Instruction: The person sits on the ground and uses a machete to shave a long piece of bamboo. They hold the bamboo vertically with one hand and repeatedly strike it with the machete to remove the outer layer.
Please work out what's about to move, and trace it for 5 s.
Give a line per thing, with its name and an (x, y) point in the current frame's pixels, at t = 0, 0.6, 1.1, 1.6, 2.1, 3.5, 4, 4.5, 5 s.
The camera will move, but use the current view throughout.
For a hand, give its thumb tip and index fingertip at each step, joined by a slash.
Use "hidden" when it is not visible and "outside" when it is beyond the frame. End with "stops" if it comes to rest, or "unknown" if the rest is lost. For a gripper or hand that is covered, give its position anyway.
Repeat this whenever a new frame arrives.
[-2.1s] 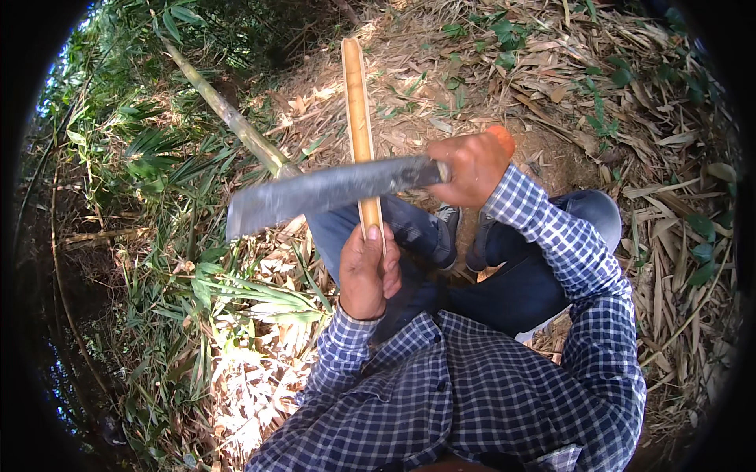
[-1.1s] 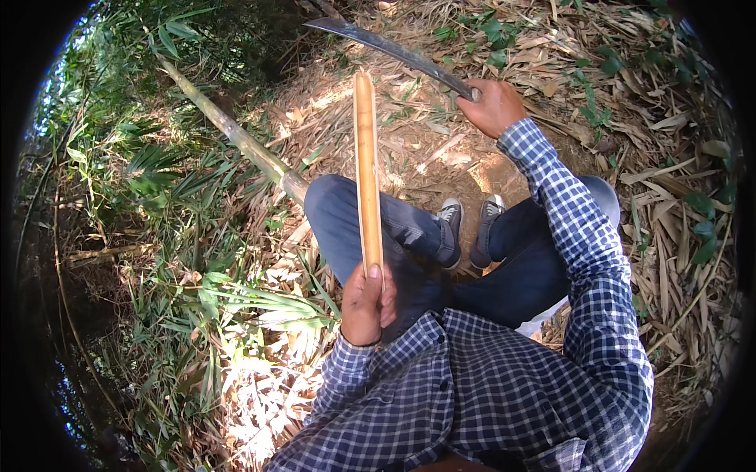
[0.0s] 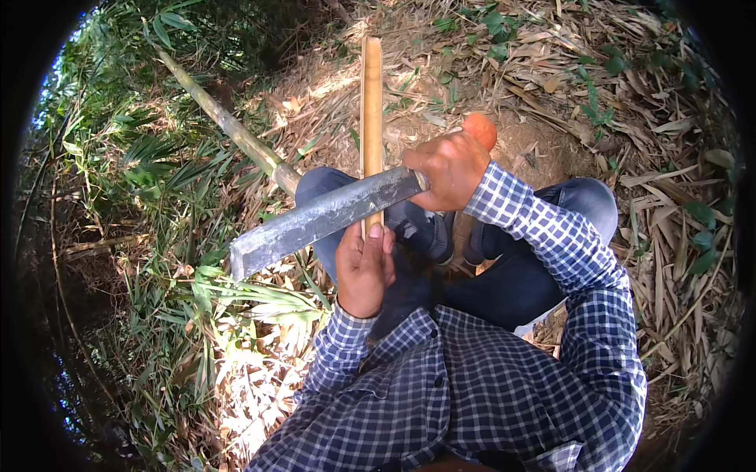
machete with orange handle: (357, 201) (360, 170) (355, 186) (358, 184) (363, 183) (364, 183) (371, 139) (421, 66) (350, 209)
split bamboo strip: (372, 144) (380, 157) (380, 157) (379, 153) (382, 158) (383, 181) (391, 190) (394, 192) (339, 155)
left hand: (376, 224)/(382, 204) (383, 245)/(388, 223) (382, 245)/(388, 224) (382, 243)/(389, 223) (385, 252)/(390, 230) (387, 269)/(391, 246) (390, 277)/(394, 255) (391, 280)/(396, 258) (358, 229)/(365, 214)
right hand: (418, 181)/(425, 166) (424, 162)/(434, 150) (424, 171)/(429, 157) (418, 179)/(426, 164) (422, 171)/(431, 158) (429, 163)/(438, 151) (436, 139)/(443, 131) (459, 94)/(466, 89) (409, 197)/(418, 181)

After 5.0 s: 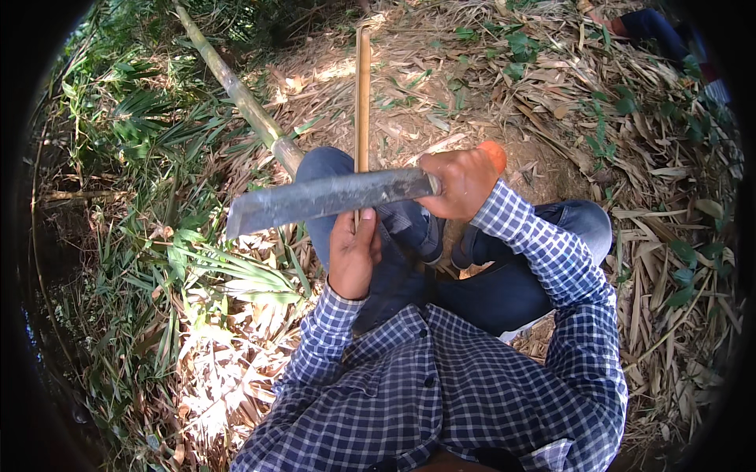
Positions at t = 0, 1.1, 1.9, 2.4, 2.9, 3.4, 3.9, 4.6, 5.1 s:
machete with orange handle: (360, 190) (385, 144) (369, 180) (369, 189) (370, 175) (389, 131) (409, 102) (381, 142) (383, 147)
split bamboo strip: (361, 132) (395, 167) (384, 116) (391, 120) (397, 129) (401, 147) (412, 156) (396, 144) (394, 152)
left hand: (369, 210)/(375, 197) (388, 251)/(386, 227) (375, 198)/(392, 208) (378, 200)/(398, 215) (384, 213)/(387, 190) (387, 228)/(392, 203) (393, 243)/(395, 216) (395, 218)/(394, 195) (398, 228)/(395, 202)
right hand: (423, 187)/(435, 173) (450, 143)/(459, 136) (433, 182)/(442, 162) (436, 184)/(444, 165) (439, 173)/(449, 159) (451, 152)/(462, 142) (466, 124)/(472, 114) (434, 164)/(441, 153) (445, 158)/(453, 148)

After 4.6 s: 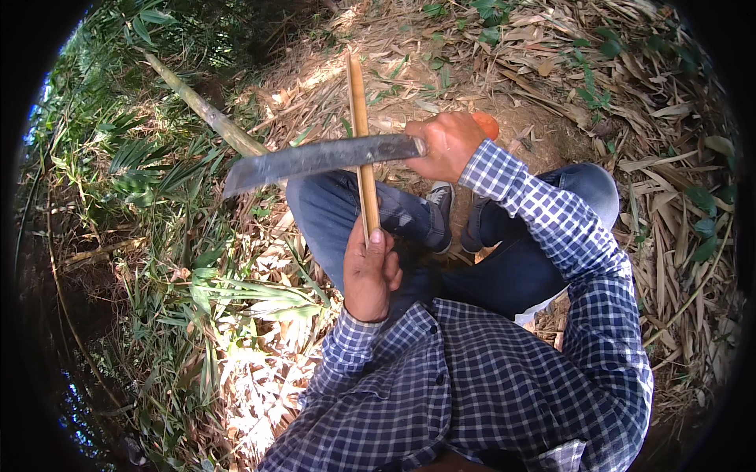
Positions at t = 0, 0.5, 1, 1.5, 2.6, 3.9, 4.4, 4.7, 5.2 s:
machete with orange handle: (352, 151) (355, 155) (376, 98) (379, 77) (357, 142) (349, 172) (348, 164) (350, 160) (365, 101)
split bamboo strip: (363, 151) (361, 160) (380, 176) (362, 169) (366, 165) (355, 141) (353, 142) (356, 152) (374, 156)
left hand: (376, 227)/(375, 201) (379, 237)/(376, 209) (389, 259)/(385, 229) (369, 246)/(374, 219) (369, 249)/(377, 219) (355, 225)/(376, 198) (358, 234)/(377, 207) (362, 246)/(380, 216) (376, 259)/(392, 230)
right hand: (410, 160)/(416, 146) (420, 151)/(427, 139) (428, 122)/(432, 111) (438, 111)/(446, 106) (423, 144)/(430, 132) (413, 162)/(422, 147) (415, 154)/(423, 140) (418, 146)/(423, 130) (431, 118)/(440, 110)

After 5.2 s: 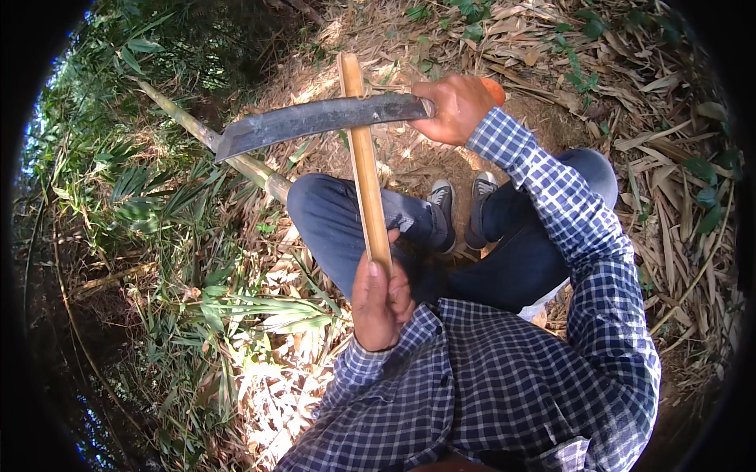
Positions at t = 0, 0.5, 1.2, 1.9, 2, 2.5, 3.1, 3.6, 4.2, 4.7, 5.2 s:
machete with orange handle: (352, 112) (357, 113) (429, 33) (354, 142) (353, 131) (380, 145) (363, 164) (358, 200) (352, 186) (356, 183) (357, 161)
split bamboo strip: (364, 165) (370, 175) (396, 174) (317, 159) (314, 141) (356, 145) (330, 187) (341, 176) (335, 168) (337, 168) (336, 174)
left hand: (373, 264)/(389, 236) (377, 275)/(396, 247) (368, 250)/(387, 234) (173, 207)/(259, 163) (194, 178)/(252, 149) (390, 185)/(403, 180) (341, 221)/(357, 222) (348, 213)/(365, 220) (344, 211)/(361, 219) (346, 214)/(363, 224) (344, 217)/(362, 228)
right hand: (418, 122)/(426, 113) (414, 116)/(418, 107) (431, 77)/(426, 61) (403, 160)/(410, 136) (401, 160)/(408, 143) (403, 198)/(403, 195) (405, 207)/(408, 190) (409, 195)/(412, 179) (403, 185)/(404, 168) (402, 171)/(406, 157) (409, 154)/(417, 144)

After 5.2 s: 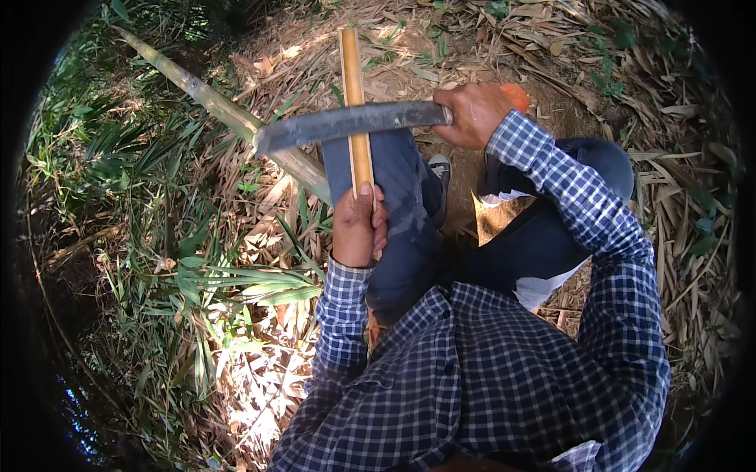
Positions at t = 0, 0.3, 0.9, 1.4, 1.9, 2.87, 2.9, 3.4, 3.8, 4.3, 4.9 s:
machete with orange handle: (378, 117) (398, 37) (367, 120) (369, 165) (363, 124) (393, 15) (387, 23) (368, 135) (379, 127) (396, 16) (377, 199)
split bamboo strip: (358, 130) (360, 130) (353, 128) (354, 129) (355, 127) (350, 132) (352, 128) (357, 127) (363, 138) (360, 138) (357, 157)
left hand: (363, 182)/(381, 196) (362, 183)/(380, 197) (362, 186)/(383, 190) (362, 184)/(384, 189) (361, 185)/(384, 192) (356, 187)/(380, 186) (354, 184)/(378, 181) (358, 188)/(371, 170) (363, 196)/(370, 176) (353, 205)/(368, 184) (350, 201)/(373, 207)
right hand: (441, 119)/(449, 109) (449, 70)/(450, 57) (428, 136)/(430, 119) (422, 146)/(424, 128) (422, 120)/(428, 106) (445, 50)/(452, 41) (442, 62)/(448, 51) (431, 152)/(434, 132) (437, 122)/(441, 105) (436, 61)/(446, 55) (435, 192)/(442, 176)

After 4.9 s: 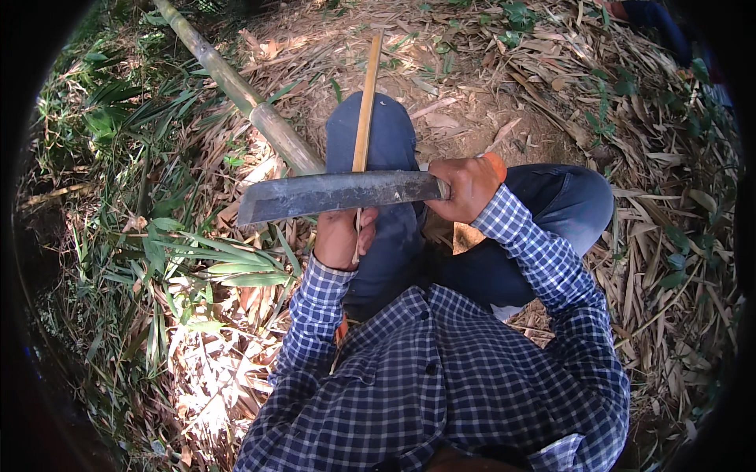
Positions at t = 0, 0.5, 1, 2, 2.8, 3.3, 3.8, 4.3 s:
machete with orange handle: (371, 189) (385, 139) (390, 117) (384, 162) (414, 92) (380, 191) (375, 195) (387, 124)
split bamboo strip: (361, 144) (365, 142) (358, 152) (361, 158) (364, 165) (364, 168) (366, 171) (360, 178)
left hand: (347, 185)/(368, 196) (348, 194)/(368, 207) (337, 211)/(357, 226) (345, 219)/(361, 229) (341, 239)/(357, 249) (350, 234)/(363, 230) (351, 238)/(367, 231) (345, 246)/(363, 239)
right hand: (429, 192)/(438, 178) (441, 168)/(446, 155) (442, 148)/(442, 134) (438, 186)/(444, 170) (455, 135)/(461, 123) (437, 205)/(446, 190) (432, 200)/(444, 187) (438, 162)/(444, 148)

